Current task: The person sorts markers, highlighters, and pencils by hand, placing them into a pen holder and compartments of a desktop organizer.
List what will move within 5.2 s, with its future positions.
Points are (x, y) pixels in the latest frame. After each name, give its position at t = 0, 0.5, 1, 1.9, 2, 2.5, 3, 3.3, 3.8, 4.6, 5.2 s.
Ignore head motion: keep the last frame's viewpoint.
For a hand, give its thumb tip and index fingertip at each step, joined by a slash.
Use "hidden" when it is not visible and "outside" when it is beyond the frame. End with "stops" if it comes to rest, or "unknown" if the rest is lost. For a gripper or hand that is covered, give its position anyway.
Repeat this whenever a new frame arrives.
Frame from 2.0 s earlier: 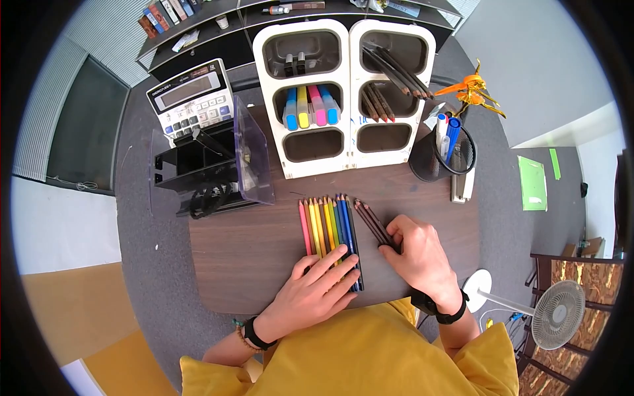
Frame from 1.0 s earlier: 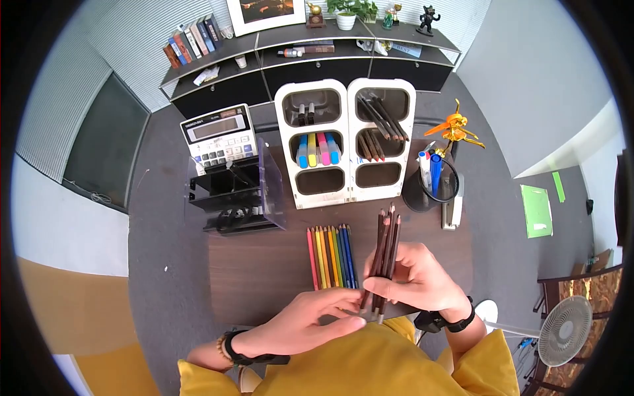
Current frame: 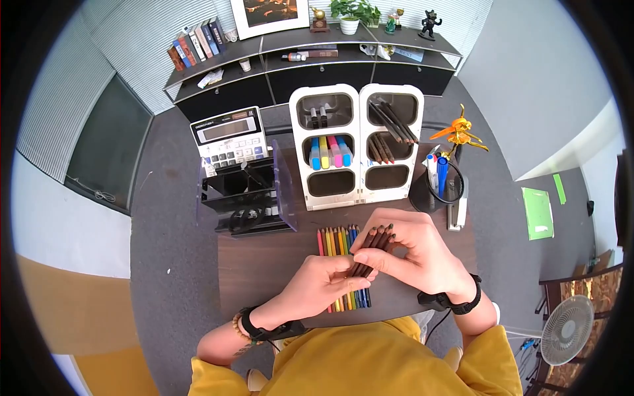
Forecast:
bunch of dark maroon pencils: (371, 251) (362, 260) (356, 222) (328, 199) stops
left hand: (367, 282)/(372, 273) (352, 263)/(356, 252) (319, 259)/(318, 256) (296, 267)/(273, 292) (298, 266)/(275, 292) (309, 266)/(284, 290) (312, 265)/(288, 288) (316, 264)/(291, 287) (329, 293)/(322, 262) (336, 289)/(326, 258) (336, 290)/(333, 259)
right hand: (362, 255)/(363, 248) (357, 276)/(353, 255) (357, 243)/(345, 221) (336, 213)/(324, 197) (337, 213)/(327, 199) (339, 218)/(332, 199) (340, 228)/(335, 196) (346, 229)/(341, 196) (382, 273)/(385, 265) (369, 266)/(377, 262) (366, 269)/(378, 262)

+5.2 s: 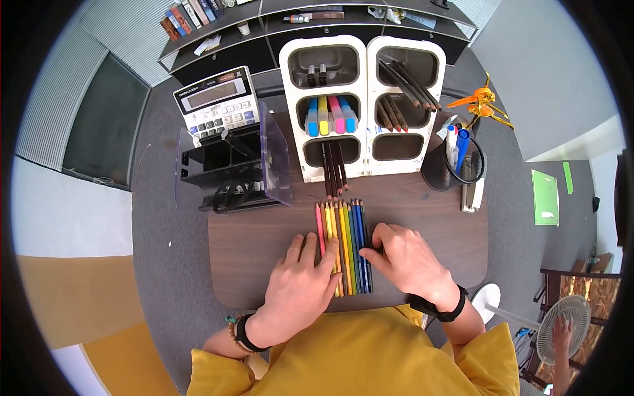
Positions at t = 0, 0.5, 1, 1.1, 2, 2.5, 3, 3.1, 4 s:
pink colored pencil: (322, 242) (322, 242) (322, 242) (322, 242) (311, 236) (302, 242) (370, 272) (374, 271) (392, 251)
right hand: (369, 252)/(383, 245) (367, 253)/(382, 245) (366, 255)/(381, 245) (366, 254)/(382, 245) (367, 254)/(382, 246) (367, 254)/(383, 247) (351, 290)/(360, 286) (359, 280)/(368, 280) (379, 242)/(392, 246)

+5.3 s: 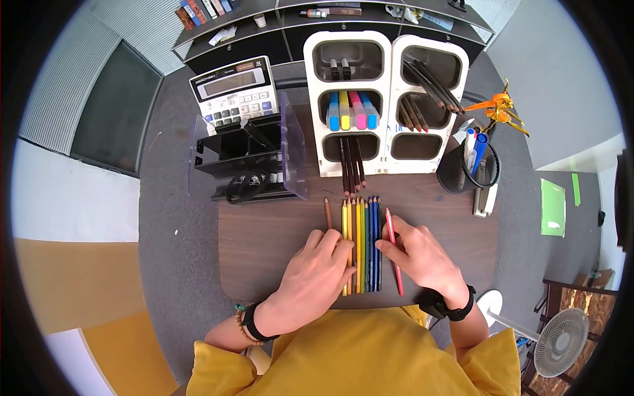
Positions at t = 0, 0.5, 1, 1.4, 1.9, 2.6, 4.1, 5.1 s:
pink colored pencil: (395, 251) (395, 251) (396, 251) (396, 252) (396, 252) (411, 255) (414, 264) (415, 276)
lemon yellow colored pencil: (345, 236) (345, 236) (339, 234) (329, 215) (336, 225) stops
pale orange-yellow colored pencil: (350, 238) (350, 238) (350, 238) (346, 242) (345, 236) (410, 253) (416, 258) (421, 269)
dark brown colored pencil: (354, 245) (354, 245) (354, 245) (354, 245) (354, 245) (354, 245) (347, 226) (347, 243)
golden yellow colored pencil: (359, 245) (359, 245) (359, 245) (359, 245) (359, 245) (359, 245) (359, 243) (389, 259)
left hand: (348, 270)/(349, 248) (345, 268)/(344, 252) (349, 263)/(344, 254) (344, 256)/(338, 248) (343, 250)/(333, 251) (363, 274)/(361, 269) (360, 257)/(346, 256) (370, 278)/(360, 278)
right hand: (382, 244)/(391, 240) (382, 243)/(392, 239) (383, 243)/(392, 238) (383, 244)/(392, 238) (383, 244)/(393, 239) (402, 249)/(407, 249) (397, 260)/(408, 258) (398, 265)/(405, 271)

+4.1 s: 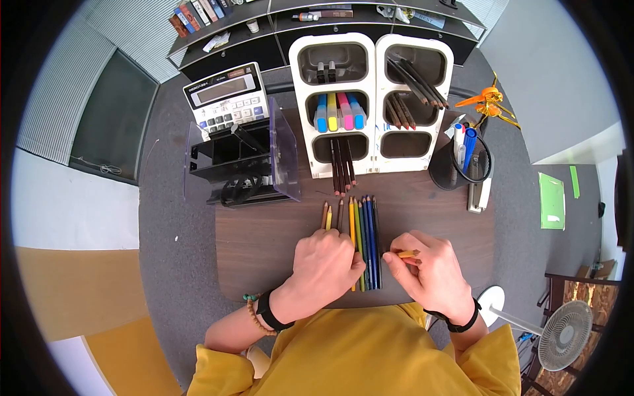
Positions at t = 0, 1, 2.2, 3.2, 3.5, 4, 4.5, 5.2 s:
pink colored pencil: (406, 260) (407, 273) (420, 257) (411, 287) (420, 281) (418, 276) (412, 285) (440, 305)
lemon yellow colored pencil: (328, 224) (328, 224) (328, 246) (380, 277) (401, 265) (405, 262) (399, 276) (431, 289)
pale orange-yellow colored pencil: (405, 254) (410, 265) (420, 251) (410, 280) (417, 275) (416, 270) (407, 281) (439, 299)
dark brown colored pencil: (340, 226) (340, 243) stops
golden yellow colored pencil: (353, 242) (381, 257) (417, 245) (405, 274) (413, 269) (410, 266) (400, 279) (434, 296)
left hand: (353, 255)/(339, 255) (363, 276)/(353, 276) (328, 260)/(318, 260) (374, 289)/(362, 284) (378, 293)/(375, 281) (372, 302)/(378, 291) (373, 309)/(380, 297) (356, 298)/(359, 272)
right hand: (389, 257)/(400, 255) (389, 262)/(397, 268) (400, 243)/(408, 246) (382, 282)/(382, 286) (391, 274)/(388, 275) (391, 271)/(391, 277) (382, 290)/(387, 293) (397, 292)/(409, 291)

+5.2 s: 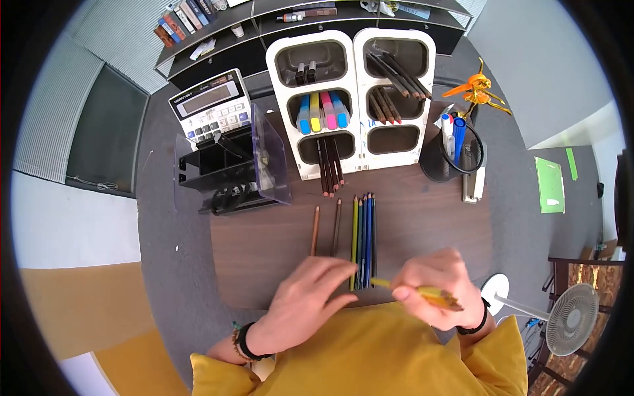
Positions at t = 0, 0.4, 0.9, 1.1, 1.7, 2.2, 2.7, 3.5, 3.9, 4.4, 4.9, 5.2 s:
pink colored pencil: (436, 302) (419, 261) (397, 259) (396, 258) (402, 289) (406, 281) (403, 282) (407, 260) (409, 260) (432, 260) (416, 245) (420, 234)
light brown colored pencil: (314, 246) (327, 237) (333, 235) (331, 237) (329, 229) stops
lemon yellow colored pencil: (421, 289) (409, 243) (386, 243) (384, 242) (392, 272) (396, 269) (396, 268) (399, 247) (402, 246) (423, 246) (407, 238) (409, 228)
pale orange-yellow colored pencil: (433, 297) (417, 255) (393, 253) (392, 253) (399, 282) (404, 277) (402, 278) (406, 255) (407, 255) (430, 255) (414, 242) (416, 231)
dark brown colored pencil: (335, 243) (335, 236) (337, 232) (335, 235) (334, 228) stops
golden yellow colored pencil: (429, 293) (414, 249) (390, 249) (389, 248) (396, 277) (400, 273) (400, 274) (403, 251) (404, 251) (427, 251) (410, 240) (413, 229)
left hand: (352, 298)/(354, 272) (341, 282)/(335, 244) (352, 280)/(343, 237) (353, 287)/(342, 235) (350, 302)/(343, 246) (350, 299)/(345, 249) (352, 300)/(346, 251) (351, 298)/(349, 255) (349, 298)/(346, 253) (351, 299)/(349, 251) (363, 295)/(358, 247) (365, 292)/(360, 247)
right hand: (391, 291)/(403, 290) (391, 238)/(404, 245) (365, 238)/(379, 243) (366, 236)/(375, 242) (371, 267)/(384, 269) (377, 264)/(390, 269) (377, 269)/(393, 271) (377, 249)/(388, 255) (378, 246)/(389, 252) (396, 249)/(404, 254) (389, 247)/(401, 255) (390, 240)/(399, 252)

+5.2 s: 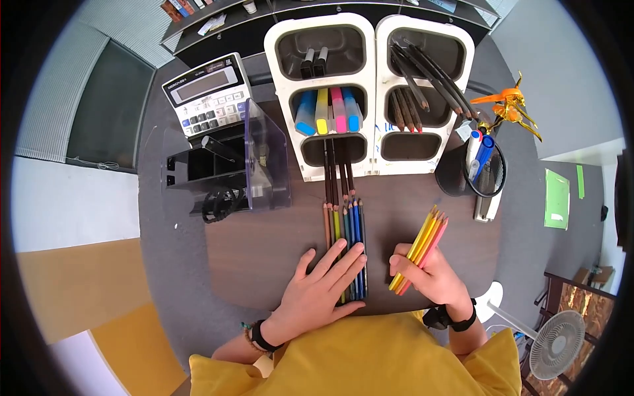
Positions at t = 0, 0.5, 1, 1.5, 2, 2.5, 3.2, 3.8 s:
left hand: (360, 305)/(360, 260) (360, 303)/(361, 259) (363, 304)/(361, 260) (361, 304)/(361, 262) (362, 305)/(351, 257) (356, 303)/(348, 265) (358, 303)/(349, 262) (358, 301)/(356, 261)

